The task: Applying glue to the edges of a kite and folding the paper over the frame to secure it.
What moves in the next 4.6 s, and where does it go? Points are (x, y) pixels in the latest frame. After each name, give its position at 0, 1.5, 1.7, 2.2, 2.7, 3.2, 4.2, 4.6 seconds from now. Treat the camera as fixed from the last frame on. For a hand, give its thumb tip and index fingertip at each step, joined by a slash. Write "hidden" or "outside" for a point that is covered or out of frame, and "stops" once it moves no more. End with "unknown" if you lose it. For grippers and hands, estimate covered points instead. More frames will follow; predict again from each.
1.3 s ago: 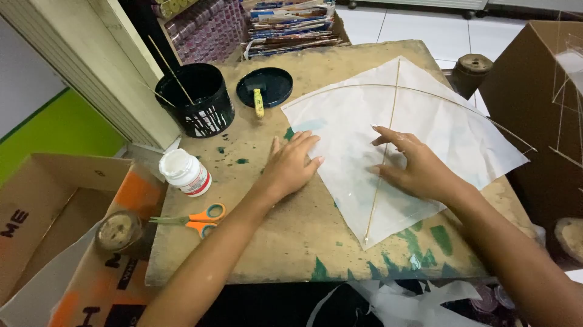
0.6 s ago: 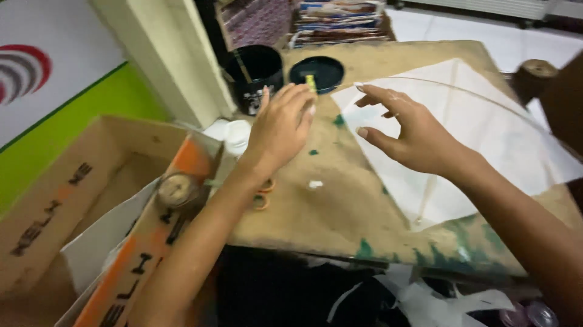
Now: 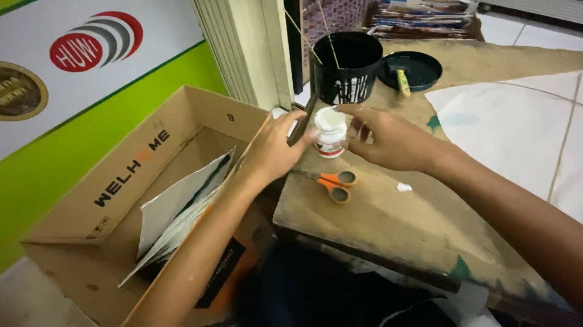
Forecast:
white glue jar with red label: (330, 133) (436, 131) (454, 123) (451, 141) (446, 148) (444, 149) (440, 152) (439, 150)
left hand: (316, 135)/(305, 117) (435, 155)/(445, 111) (456, 147)/(465, 104) (452, 163)/(461, 123) (442, 167)/(460, 133) (437, 168)/(460, 137) (422, 161)/(455, 140) (430, 163)/(460, 133)
right hand: (349, 146)/(334, 109) (470, 152)/(453, 128) (488, 151)/(474, 135) (483, 165)/(468, 149) (475, 180)/(460, 160) (469, 185)/(456, 165) (468, 190)/(449, 166) (474, 180)/(458, 164)

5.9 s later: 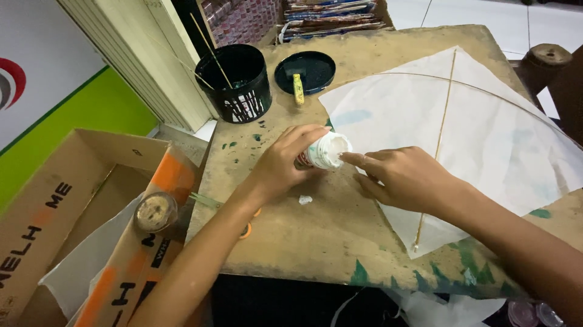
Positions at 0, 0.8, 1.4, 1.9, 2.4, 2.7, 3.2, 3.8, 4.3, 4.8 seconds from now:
white glue jar with red label: (324, 151) (299, 144) (271, 127) stops
white paper kite with bamboo frame: (446, 139) (446, 139) (446, 139) (443, 146) (457, 136) (457, 131) (450, 128) stops
left hand: (331, 172)/(329, 132) (317, 152)/(313, 120) (325, 153)/(327, 146) (319, 155)/(325, 145) (325, 157)/(328, 133) (328, 166)/(333, 138) (330, 165)/(335, 138) (312, 157)/(323, 115) (308, 153)/(316, 117) (308, 153)/(315, 128)
right hand: (359, 175)/(344, 161) (370, 157)/(353, 128) (369, 186)/(351, 141) (406, 209)/(373, 163) (427, 213)/(399, 178) (437, 217)/(413, 184) (430, 210)/(402, 181) (360, 147)/(335, 137) (351, 147)/(329, 145) (353, 145)/(330, 132)

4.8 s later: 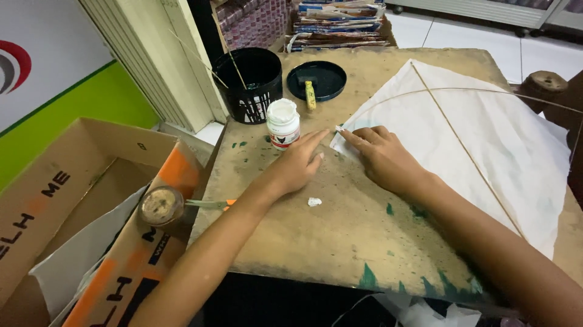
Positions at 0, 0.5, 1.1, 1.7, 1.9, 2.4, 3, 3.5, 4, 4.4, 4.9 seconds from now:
left hand: (319, 155)/(328, 131) (331, 162)/(336, 148) (330, 162)/(335, 151) (330, 159)/(332, 152) (336, 163)/(336, 151) (345, 167)/(335, 151) (349, 169)/(334, 150) (347, 169)/(332, 151) (338, 159)/(336, 139) (329, 151)/(332, 136) (293, 118)/(293, 98)
right hand: (363, 151)/(341, 136) (362, 157)/(344, 150) (375, 166)/(348, 152) (431, 166)/(376, 158) (387, 174)/(357, 158) (429, 184)/(391, 178) (398, 186)/(375, 171) (431, 187)/(397, 175) (365, 163)/(351, 129) (355, 156)/(345, 126) (330, 139)/(323, 106)

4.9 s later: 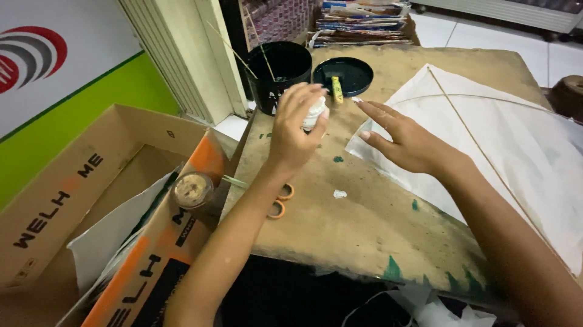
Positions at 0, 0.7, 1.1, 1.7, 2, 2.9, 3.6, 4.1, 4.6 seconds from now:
white glue jar with red label: (312, 114) (344, 132) (354, 150) (351, 153) (350, 154) (348, 154) (343, 142) (322, 131) (313, 127)
white paper kite with bamboo frame: (478, 150) (478, 150) (478, 150) (478, 150) (478, 150) (478, 150) (478, 150) (478, 150) (501, 156)
left hand: (324, 111)/(326, 91) (352, 157)/(347, 114) (354, 166)/(364, 132) (355, 171)/(362, 132) (349, 179)/(362, 137) (355, 170)/(362, 136) (355, 171)/(356, 120) (341, 138)/(336, 92) (393, 164)/(372, 166)
right hand: (361, 132)/(354, 101) (386, 144)/(374, 111) (394, 182)/(372, 159) (389, 183)/(373, 164) (390, 182)/(373, 165) (393, 178)/(372, 156) (395, 168)/(371, 145) (437, 156)/(421, 125) (472, 208)/(448, 178)

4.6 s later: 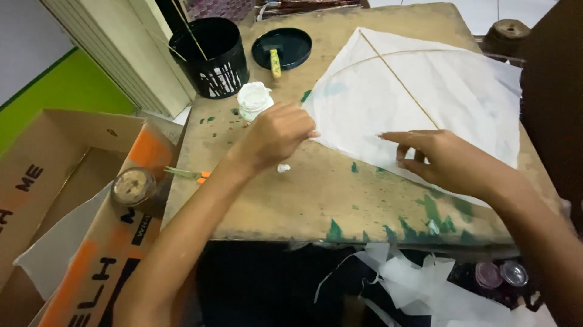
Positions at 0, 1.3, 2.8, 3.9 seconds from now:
left hand: (319, 129)/(301, 135) (307, 122)/(324, 97) (319, 126)/(333, 112) (323, 128)/(330, 110)
right hand: (402, 162)/(381, 137) (375, 160)/(358, 144) (372, 158)/(353, 146) (446, 166)/(378, 150)

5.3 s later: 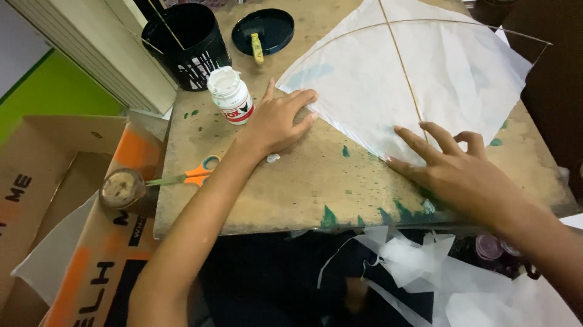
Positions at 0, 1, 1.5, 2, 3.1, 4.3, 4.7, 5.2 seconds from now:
white glue jar with red label: (230, 95) (230, 95) (230, 95) (230, 95) (246, 99) (244, 110) (242, 109) (237, 107)
white paper kite with bamboo frame: (408, 80) (402, 78) (394, 77) (394, 81) (364, 73) stops
left hand: (315, 114)/(315, 97) (306, 101)/(317, 77) (304, 103)/(316, 79) (306, 106)/(316, 94) (258, 122)/(238, 78) (256, 132)/(241, 88) (256, 131)/(239, 88) (251, 129)/(233, 85)
right hand: (452, 175)/(385, 157) (395, 141)/(368, 125) (395, 138)/(368, 117) (377, 145)/(368, 108) (275, 120)/(243, 92) (273, 145)/(241, 107) (275, 143)/(237, 104) (282, 141)/(247, 98)

